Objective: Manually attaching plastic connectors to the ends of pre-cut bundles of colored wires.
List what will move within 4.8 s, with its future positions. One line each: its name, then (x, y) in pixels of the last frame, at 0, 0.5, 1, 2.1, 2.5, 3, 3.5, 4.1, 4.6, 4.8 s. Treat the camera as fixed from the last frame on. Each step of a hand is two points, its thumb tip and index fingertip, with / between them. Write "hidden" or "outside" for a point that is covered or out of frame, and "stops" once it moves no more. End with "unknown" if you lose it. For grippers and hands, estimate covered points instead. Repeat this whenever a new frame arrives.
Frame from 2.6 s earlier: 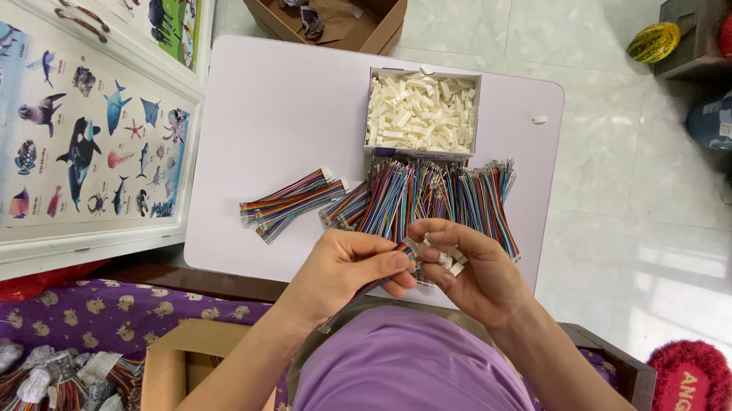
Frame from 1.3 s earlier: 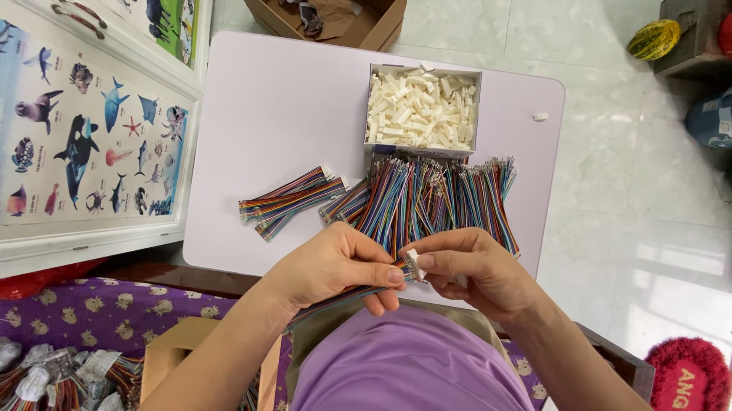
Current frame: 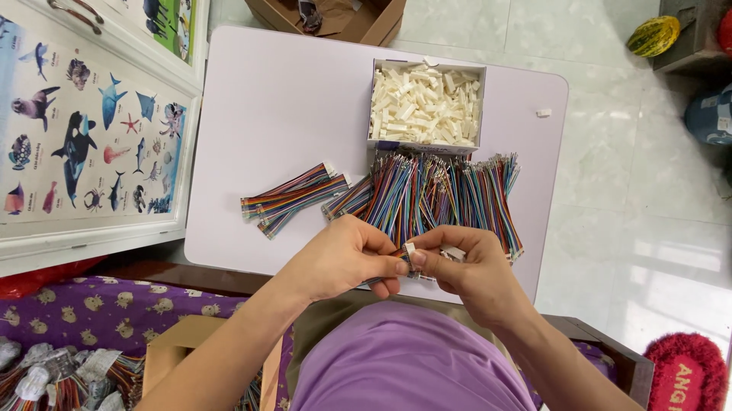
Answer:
rainbow wire bundle: (349, 281) (350, 282) (352, 279) (349, 259) (344, 256) (346, 254) (341, 255) (289, 185) stops
handful of white connectors: (453, 253) (451, 259) (444, 254) (440, 253) (447, 259) (446, 242) (441, 239) (452, 244) (428, 265) (428, 267)
white plastic connector: (409, 253) (408, 262) (404, 254) (411, 229) (408, 231) (407, 229) (400, 230) (315, 141) stops
left hand: (404, 264)/(405, 274) (395, 271)/(390, 283) (394, 263)/(389, 281) (403, 277)/(396, 259) (393, 261)/(389, 253) (394, 260)/(392, 251) (392, 253)/(386, 248) (354, 265)/(346, 232) (356, 249)/(363, 236) (360, 254)/(369, 224)
right hand: (415, 254)/(411, 253) (414, 267)/(408, 263) (406, 259)/(402, 256) (421, 224)/(417, 226) (421, 226)/(413, 227) (419, 227)/(413, 226) (412, 229)/(406, 231) (439, 204)/(420, 213) (406, 236)/(391, 243) (406, 238)/(391, 245)

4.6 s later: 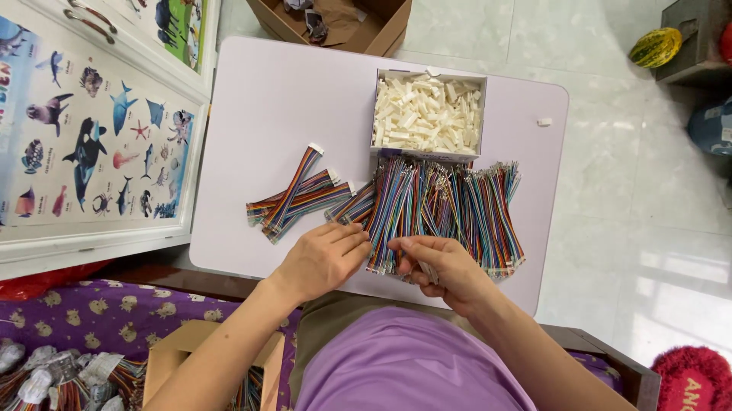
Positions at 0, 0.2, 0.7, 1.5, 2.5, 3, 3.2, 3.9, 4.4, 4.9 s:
rainbow wire bundle: hidden (390, 224) (401, 227) (387, 217) (393, 300) (389, 300) (379, 300) (376, 305) (366, 281) (367, 289)
handful of white connectors: (429, 271) (429, 273) (447, 289) hidden hidden hidden (433, 279) (430, 275) (441, 260) hidden
left hand: (357, 255)/(364, 241) (361, 259)/(370, 229) (390, 268)/(393, 245) (417, 273)/(430, 266) (423, 266)/(433, 268) (419, 262)/(427, 269) (416, 260)/(425, 267) (416, 259)/(427, 269) (398, 245)/(410, 251) (401, 261)/(413, 267)
right hand: (407, 241)/(392, 248) (407, 243)/(392, 250) (421, 265)/(427, 281) (422, 280)/(436, 305) (429, 230)/(419, 247) (434, 226)/(411, 244) (423, 232)/(401, 244) (418, 236)/(404, 237) (448, 233)/(412, 219) (423, 244)/(414, 250)

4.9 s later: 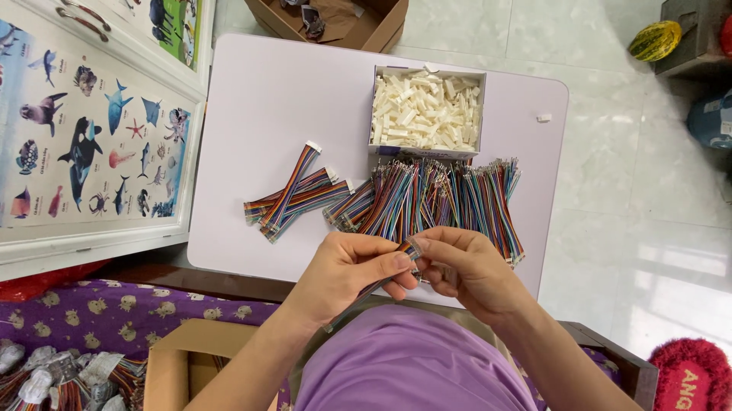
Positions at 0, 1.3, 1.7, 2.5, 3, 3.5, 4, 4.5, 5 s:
rainbow wire bundle: (368, 285) (353, 294) (354, 284) (357, 286) (351, 265) (353, 256) (317, 171) stops
rainbow wire bundle: hidden hidden hidden hidden hidden hidden hidden (385, 209) (398, 219)
handful of white connectors: hidden (452, 257) (453, 254) (444, 263) (441, 246) (449, 267) (473, 252) (461, 261) (449, 271)
white plastic connector: hidden (418, 262) (417, 257) (414, 266) (417, 244) (422, 240) (365, 172) stops
left hand: (402, 258)/(414, 263) (401, 270)/(402, 282) (402, 270)/(397, 280) (399, 275)/(393, 290) (401, 253)/(391, 265) (400, 261)/(400, 247) (353, 235)/(335, 208) (368, 248)/(365, 240) (390, 255)/(397, 241)
right hand: (424, 241)/(414, 247) (428, 261)/(413, 250) (421, 262)/(413, 251) (413, 272)/(409, 267) (417, 248)/(413, 244) (422, 239)/(417, 240) (462, 212)/(441, 211) (389, 244)/(378, 265) (411, 267)/(425, 286)

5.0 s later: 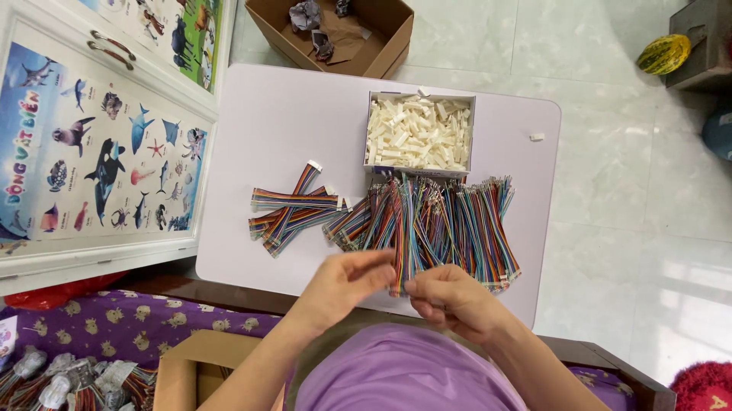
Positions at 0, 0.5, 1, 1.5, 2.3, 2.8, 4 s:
rainbow wire bundle: (400, 237) (383, 240) (389, 304) (384, 306) (381, 316) (380, 317) (374, 301)
handful of white connectors: (448, 288) (435, 298) hidden hidden hidden hidden (445, 300)
left hand: (391, 272)/(399, 259) (379, 214)/(396, 218) (420, 270)/(428, 279) (420, 273)/(430, 277) (418, 279)/(428, 287) (422, 284)/(427, 292) (409, 282)/(417, 289)
right hand: (412, 284)/(425, 303) (410, 302)/(403, 308) (436, 235)/(415, 248) (438, 252)/(420, 266) (437, 250)/(422, 263) (428, 256)/(410, 259) (430, 269)/(422, 257)

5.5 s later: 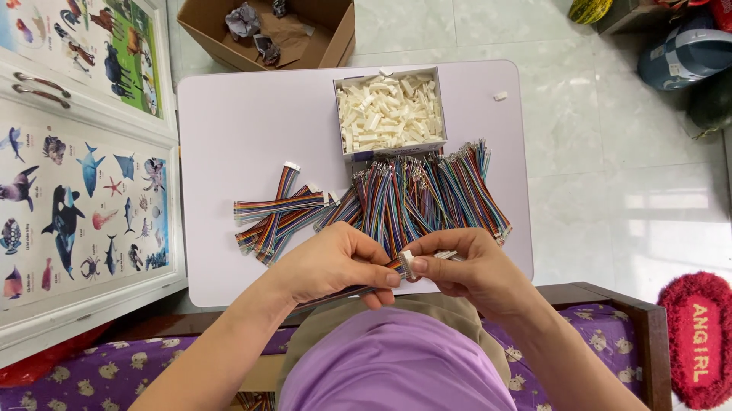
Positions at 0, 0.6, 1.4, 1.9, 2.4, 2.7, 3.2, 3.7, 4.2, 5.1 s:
rainbow wire bundle: (347, 290) (348, 286) (340, 280) (335, 273) (280, 208) stops
rainbow wire bundle: hidden hidden hidden hidden hidden (381, 221) (392, 215) (371, 216) (371, 212) (383, 290)
handful of white connectors: (446, 256) (447, 253) (432, 252) (426, 243) hidden hidden hidden (437, 274) (439, 268) (426, 263)
white plastic connector: (407, 264) (407, 253) (395, 252) (390, 236) (319, 184) stops
left hand: (395, 279)/(393, 286) (397, 270)/(396, 280) (389, 266)/(388, 281) (377, 253)/(369, 268) (370, 269)/(354, 253) (373, 262)/(358, 252) (388, 276)/(395, 259) (400, 268)/(412, 263) (384, 236)/(402, 235) (404, 253)/(414, 259)
right hand: (417, 262)/(407, 257) (413, 257)/(408, 255) (400, 257)/(398, 254) (397, 243)/(392, 240) (416, 236)/(406, 254) (389, 249)/(381, 260) (409, 262)/(415, 276) (408, 278)/(420, 292) (408, 272)/(418, 285) (424, 222)/(400, 234)

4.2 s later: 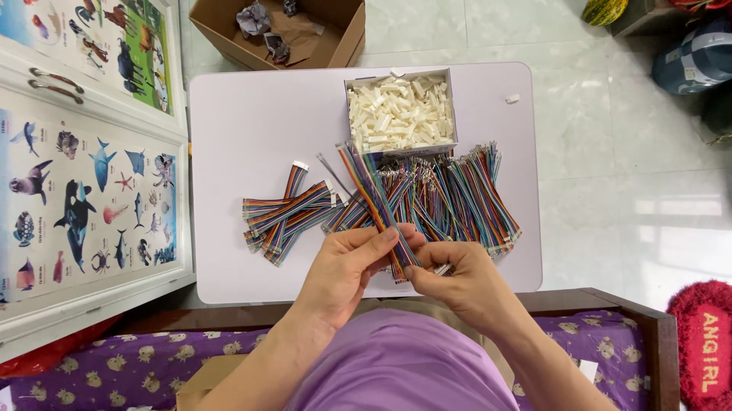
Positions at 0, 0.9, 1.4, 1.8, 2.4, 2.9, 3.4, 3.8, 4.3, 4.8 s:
rainbow wire bundle: (376, 212) (387, 290) (384, 289) (382, 292) (365, 277) (376, 294) (365, 298) (353, 300) (350, 301) (350, 293)
handful of white connectors: (444, 269) (431, 264) (427, 265) (433, 259) (440, 253) (443, 274) (456, 255) hidden hidden hidden
white plastic connector: hidden hidden hidden hidden hidden (406, 250) (411, 254) (420, 270) (417, 268) (414, 264)
left hand: (390, 236)/(407, 235) (409, 253)/(419, 259) (411, 254)/(418, 263) (408, 252)/(416, 262) (393, 241)/(403, 249) (407, 267)/(419, 274) (407, 269)/(416, 274) (402, 281)/(404, 292) (402, 281)/(404, 291) (401, 276)/(399, 287)
right hand: (413, 272)/(422, 286) (429, 222)/(405, 234) (418, 223)/(396, 232) (420, 223)/(398, 239) (443, 218)/(405, 212) (423, 245)/(406, 242) (426, 260)/(422, 251) (434, 268)/(423, 261) (430, 266)/(420, 260) (428, 266)/(417, 260)

